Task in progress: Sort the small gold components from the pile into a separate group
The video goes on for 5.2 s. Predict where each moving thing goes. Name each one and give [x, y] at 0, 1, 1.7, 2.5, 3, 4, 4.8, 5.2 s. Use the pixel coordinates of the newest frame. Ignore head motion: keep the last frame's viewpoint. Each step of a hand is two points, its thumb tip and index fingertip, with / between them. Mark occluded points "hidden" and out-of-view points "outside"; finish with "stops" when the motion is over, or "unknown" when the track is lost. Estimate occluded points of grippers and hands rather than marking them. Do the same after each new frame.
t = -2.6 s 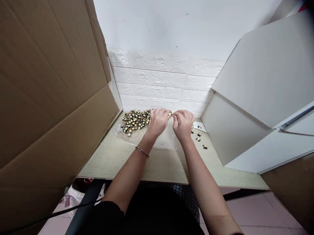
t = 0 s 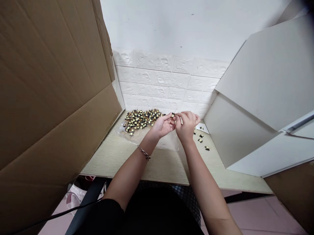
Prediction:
small gold component strand: [173, 116] [173, 109] [172, 108] [174, 114] [174, 114] [165, 107] [172, 111] [171, 112]
left hand: [172, 114]/[174, 116] [175, 112]/[176, 107] [174, 111]/[175, 106] [174, 111]/[174, 113] [175, 112]/[175, 115] [167, 108]/[167, 104] [174, 113]/[175, 108] [174, 113]/[173, 110]
right hand: [177, 116]/[175, 116] [179, 113]/[177, 114] [179, 113]/[177, 114] [178, 113]/[174, 113] [177, 114]/[174, 115] [169, 109]/[168, 110] [176, 110]/[174, 111] [177, 110]/[175, 113]

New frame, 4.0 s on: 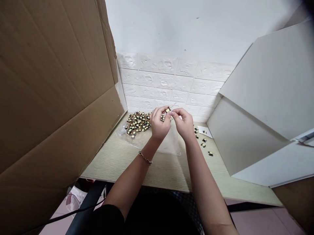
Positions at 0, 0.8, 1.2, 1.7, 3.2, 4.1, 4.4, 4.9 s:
small gold component strand: [168, 110] [175, 115] stops
left hand: [171, 112]/[170, 108] [177, 117]/[178, 112] [177, 117]/[176, 114] stops
right hand: [173, 113]/[171, 114] [179, 114]/[177, 114] [180, 114]/[179, 117] [180, 114]/[177, 115] [180, 115]/[178, 117] [185, 115]/[182, 116] [180, 116]/[178, 117] [180, 116]/[179, 117]

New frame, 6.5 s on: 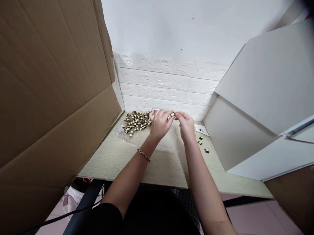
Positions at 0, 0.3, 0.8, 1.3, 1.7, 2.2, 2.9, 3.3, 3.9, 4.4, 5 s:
right hand: [176, 114]/[175, 114] [176, 114]/[175, 115] [177, 114]/[175, 114] [177, 114]/[175, 115] [179, 115]/[178, 116] [182, 114]/[180, 116] [186, 111]/[181, 112] [179, 114]/[178, 114] [180, 114]/[178, 115] [180, 116]/[177, 118] [178, 116]/[176, 119]

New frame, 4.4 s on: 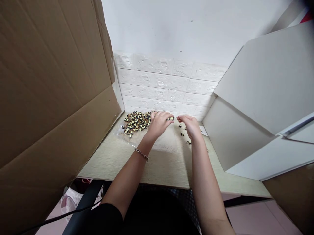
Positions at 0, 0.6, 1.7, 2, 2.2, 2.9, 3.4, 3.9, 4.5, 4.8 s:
small gold component strand: [171, 119] [171, 118] [172, 118] [173, 118] [173, 119] [172, 125] [169, 125] [169, 123] [170, 121] [171, 119]
left hand: [174, 121]/[174, 118] [173, 121]/[173, 118] [174, 121]/[175, 117] [175, 120]/[176, 117] [175, 122]/[177, 118] [173, 127]/[175, 124] [171, 127]/[169, 125] [171, 125]/[169, 124] [172, 123]/[172, 121] [173, 121]/[174, 118]
right hand: [180, 117]/[177, 118] [178, 117]/[175, 119] [176, 118]/[175, 121] [176, 117]/[175, 120] [177, 117]/[175, 121] [175, 121]/[175, 125] [172, 123]/[172, 127] [172, 122]/[172, 126] [174, 120]/[173, 123] [176, 118]/[174, 122]

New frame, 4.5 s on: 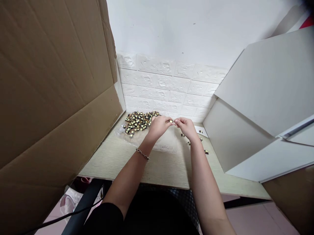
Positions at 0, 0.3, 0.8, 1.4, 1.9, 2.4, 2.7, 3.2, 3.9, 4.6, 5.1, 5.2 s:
small gold component strand: [171, 121] [173, 119] [174, 119] [175, 118] [175, 119] [176, 121] [175, 124] [171, 127] [174, 106] [173, 111] stops
left hand: [173, 123]/[173, 121] [175, 121]/[175, 119] [175, 121]/[177, 118] [176, 120]/[177, 118] [177, 121]/[179, 119] [177, 123]/[179, 123] [175, 127]/[177, 126] [171, 130]/[171, 129] [175, 109]/[174, 106] [176, 113]/[176, 109] [176, 115]/[177, 111] [176, 115]/[177, 112]
right hand: [175, 120]/[174, 124] [178, 119]/[176, 122] [178, 119]/[176, 123] [178, 119]/[178, 122] [178, 120]/[178, 123] [178, 120]/[178, 123] [176, 122]/[176, 125] [173, 124]/[173, 127] [179, 107]/[176, 110] [180, 110]/[178, 112] stops

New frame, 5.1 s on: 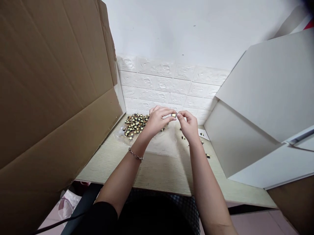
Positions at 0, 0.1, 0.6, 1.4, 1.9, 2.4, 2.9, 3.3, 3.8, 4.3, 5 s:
left hand: [176, 118]/[177, 114] [176, 118]/[177, 115] [176, 116]/[176, 112] [173, 109]/[176, 114] [177, 115]/[176, 109] [174, 115]/[174, 109] stops
right hand: [178, 114]/[177, 117] [178, 114]/[176, 117] [180, 114]/[178, 117] [181, 115]/[179, 116] [188, 112]/[185, 110] [182, 113]/[179, 114] [183, 112]/[181, 115] [184, 115]/[180, 113] [180, 115]/[178, 114] [183, 113]/[182, 113] [179, 115]/[177, 115]

